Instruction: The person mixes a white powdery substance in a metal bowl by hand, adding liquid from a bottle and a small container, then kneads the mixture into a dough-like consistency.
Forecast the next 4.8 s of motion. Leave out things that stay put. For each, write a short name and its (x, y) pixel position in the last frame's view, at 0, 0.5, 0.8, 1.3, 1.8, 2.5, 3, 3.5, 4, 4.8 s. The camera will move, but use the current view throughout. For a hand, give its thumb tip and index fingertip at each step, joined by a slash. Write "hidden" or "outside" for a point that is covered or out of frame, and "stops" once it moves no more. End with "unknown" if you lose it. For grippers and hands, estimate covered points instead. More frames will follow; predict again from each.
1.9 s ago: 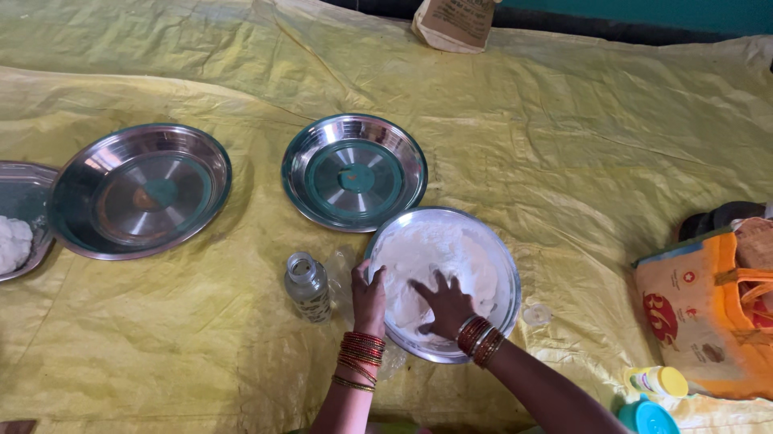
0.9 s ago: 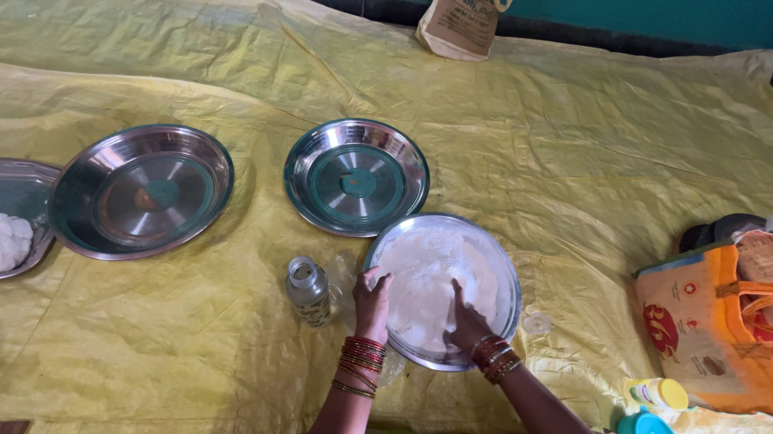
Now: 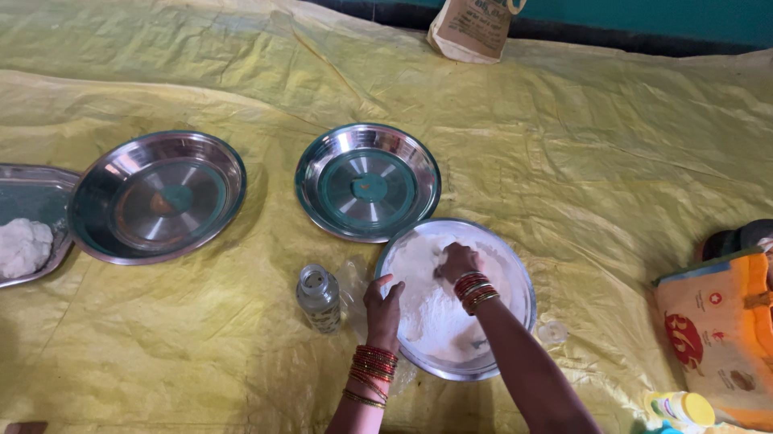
small clear bottle cap: (552, 333) (552, 333) (552, 333) (552, 333) (552, 333) (552, 333) (552, 333) (552, 333) (536, 320) (480, 277)
left hand: (401, 284)/(392, 277) (402, 285)/(392, 278) (403, 285)/(392, 279) (402, 286)/(392, 280) (407, 286)/(393, 279) (417, 293)/(423, 286) (410, 313)/(428, 284) (515, 307)/(505, 294) (574, 337)/(572, 331) (505, 292)/(486, 264)
right hand: (436, 271)/(445, 252) (465, 295)/(483, 283) (434, 308)/(440, 268) (430, 307)/(425, 279) (444, 345)/(442, 287) (460, 296)/(452, 282) (453, 298)/(464, 300) (454, 306)/(451, 302) (450, 316)/(446, 310) (456, 319)/(451, 314)

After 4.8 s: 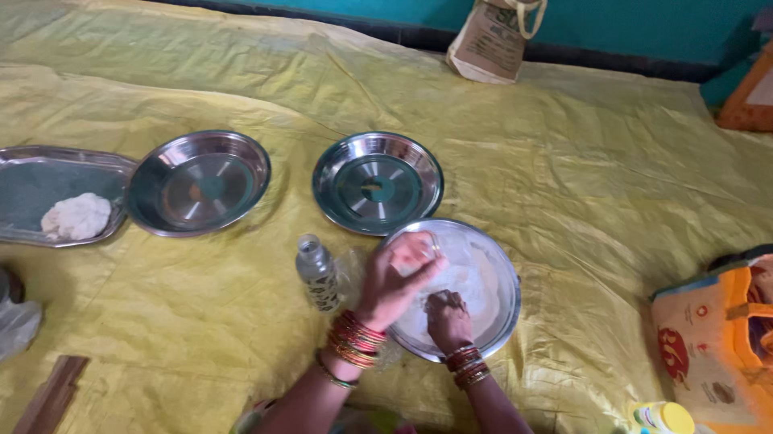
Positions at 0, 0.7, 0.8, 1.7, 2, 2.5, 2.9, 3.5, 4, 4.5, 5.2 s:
clear bottle with black floral print: (318, 275) (318, 275) (318, 275) (338, 242) (359, 264) (363, 270) (357, 275) (349, 276) (349, 277) (351, 275) (336, 275)
small clear bottle cap: (422, 248) hidden hidden (268, 308) stops
left hand: (443, 263)/(432, 241) (289, 320)/(261, 282) (309, 314)/(278, 261) (359, 264)/(333, 238) (372, 275)/(357, 240) (370, 282)/(367, 250) (356, 280)/(366, 256) (361, 286)/(363, 257) (349, 282)/(362, 254) (348, 281)/(363, 253) (334, 282)/(351, 254)
right hand: (434, 310)/(430, 306) (437, 307)/(437, 295) (436, 305)/(441, 298) (403, 309)/(391, 289) (446, 294)/(440, 275) (425, 299)/(418, 288) (415, 300)/(415, 286) (429, 283)/(419, 261) (449, 315)/(433, 281) (422, 312)/(414, 281) (401, 289)/(404, 255)

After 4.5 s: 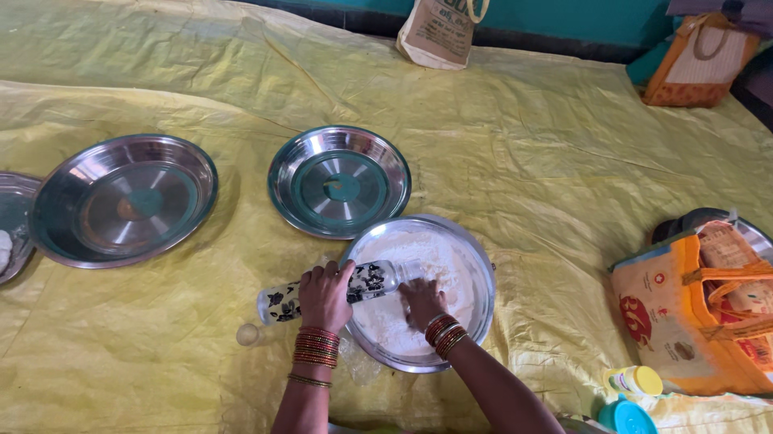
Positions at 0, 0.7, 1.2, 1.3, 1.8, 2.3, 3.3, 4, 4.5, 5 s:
clear bottle with black floral print: (339, 289) (324, 292) (317, 301) (319, 299) (335, 303) (334, 295) (327, 289) stops
left hand: (336, 296)/(349, 264) (321, 299)/(337, 266) (317, 311)/(330, 273) (320, 310)/(333, 273) (339, 309)/(350, 279) (334, 294)/(356, 270) (330, 300)/(339, 262) (332, 291)/(334, 255) stops
right hand: (410, 316)/(399, 285) (388, 295)/(387, 259) (398, 290)/(401, 275) (406, 289)/(410, 267) (424, 300)/(412, 272) (399, 307)/(398, 280) (397, 289)/(394, 247) (419, 285)/(427, 241) (422, 297)/(429, 263) (433, 302)/(433, 268)

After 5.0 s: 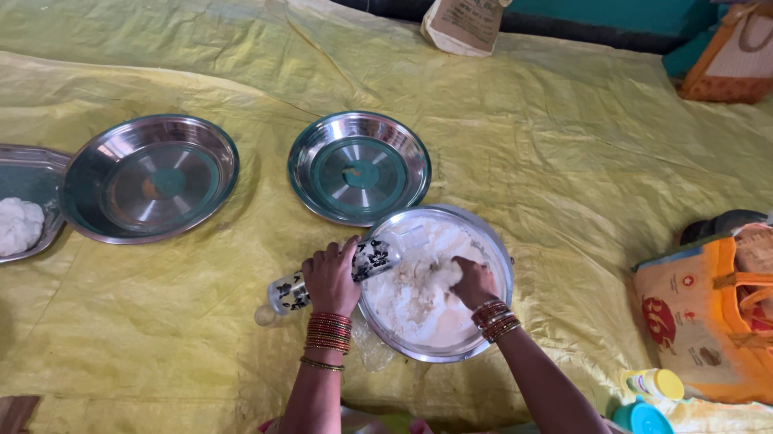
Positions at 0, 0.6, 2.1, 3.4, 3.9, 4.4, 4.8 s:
clear bottle with black floral print: (345, 272) (332, 287) (347, 283) stops
left hand: (347, 275)/(355, 238) (330, 283)/(344, 254) (353, 279)/(358, 243) (346, 286)/(358, 253) (348, 292)/(362, 256) (349, 295)/(363, 258) (349, 295)/(356, 253)
right hand: (449, 291)/(450, 257) (400, 277)/(395, 254) (425, 266)/(427, 246) (435, 279)/(421, 256) (461, 305)/(445, 254) (444, 284)/(455, 252) (416, 324)/(392, 292)

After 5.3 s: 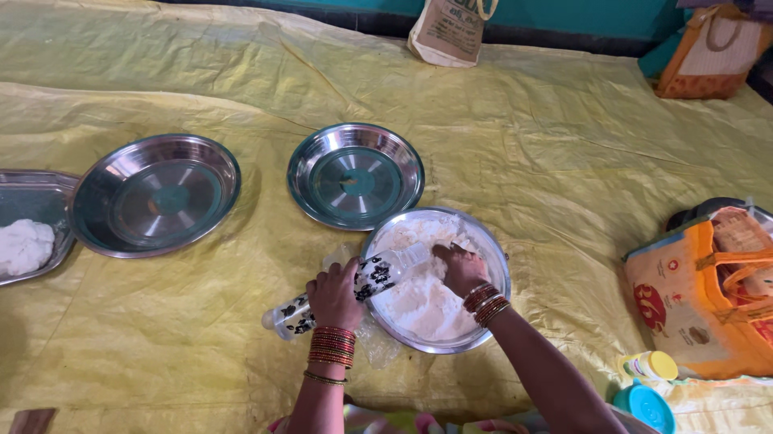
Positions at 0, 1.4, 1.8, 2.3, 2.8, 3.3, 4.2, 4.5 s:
right hand: (450, 269)/(433, 252) (413, 293)/(424, 245) (439, 265)/(445, 248) (447, 320)/(427, 271) (446, 281)/(443, 258) (451, 279)/(446, 252) (438, 287)/(439, 252) (414, 275)/(418, 230)

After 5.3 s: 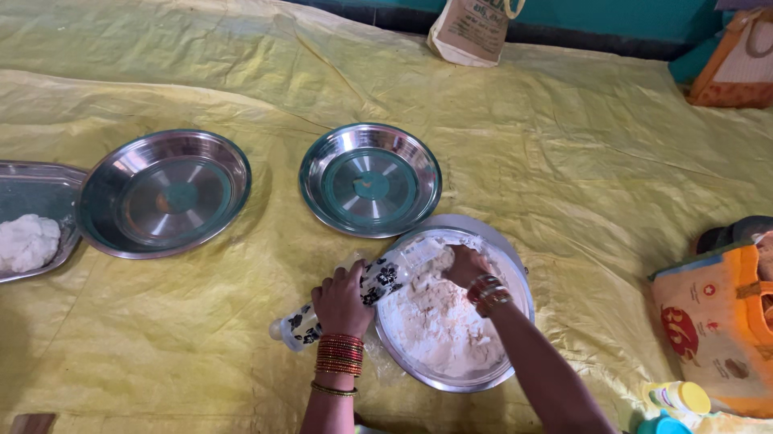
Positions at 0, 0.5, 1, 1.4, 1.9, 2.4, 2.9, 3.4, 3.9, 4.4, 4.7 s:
left hand: (366, 305)/(361, 262) (366, 308)/(362, 266) (368, 306)/(365, 261) (384, 294)/(370, 257) (377, 291)/(369, 253) (374, 295)/(368, 254) (370, 296)/(371, 256) (375, 296)/(367, 253) (372, 297)/(365, 254) (366, 295)/(368, 255) (376, 294)/(367, 254)
right hand: (442, 278)/(450, 247) (454, 325)/(457, 273) (455, 297)/(462, 256) (465, 285)/(468, 258) (453, 287)/(461, 247) (428, 285)/(436, 242) (440, 261)/(457, 239) (451, 285)/(451, 253) (468, 302)/(453, 266) (465, 276)/(476, 252) (451, 294)/(453, 257)

